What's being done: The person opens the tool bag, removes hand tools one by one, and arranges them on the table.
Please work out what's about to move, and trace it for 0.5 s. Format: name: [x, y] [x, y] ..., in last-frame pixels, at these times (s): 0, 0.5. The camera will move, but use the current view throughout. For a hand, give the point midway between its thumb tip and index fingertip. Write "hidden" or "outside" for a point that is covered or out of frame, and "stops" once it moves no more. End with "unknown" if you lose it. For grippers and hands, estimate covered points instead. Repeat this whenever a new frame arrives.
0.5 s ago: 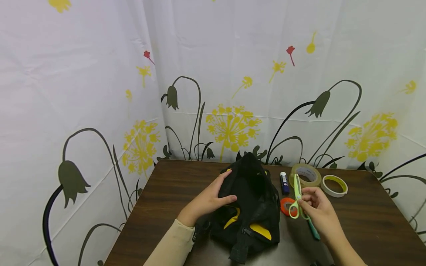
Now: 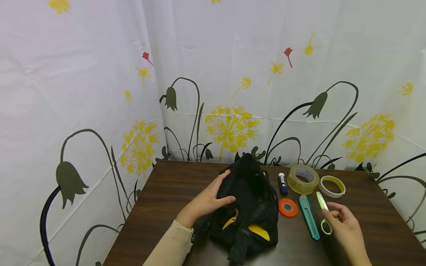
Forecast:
light green scissors: [326, 212] [336, 222]
right hand: [313, 205] [327, 215]

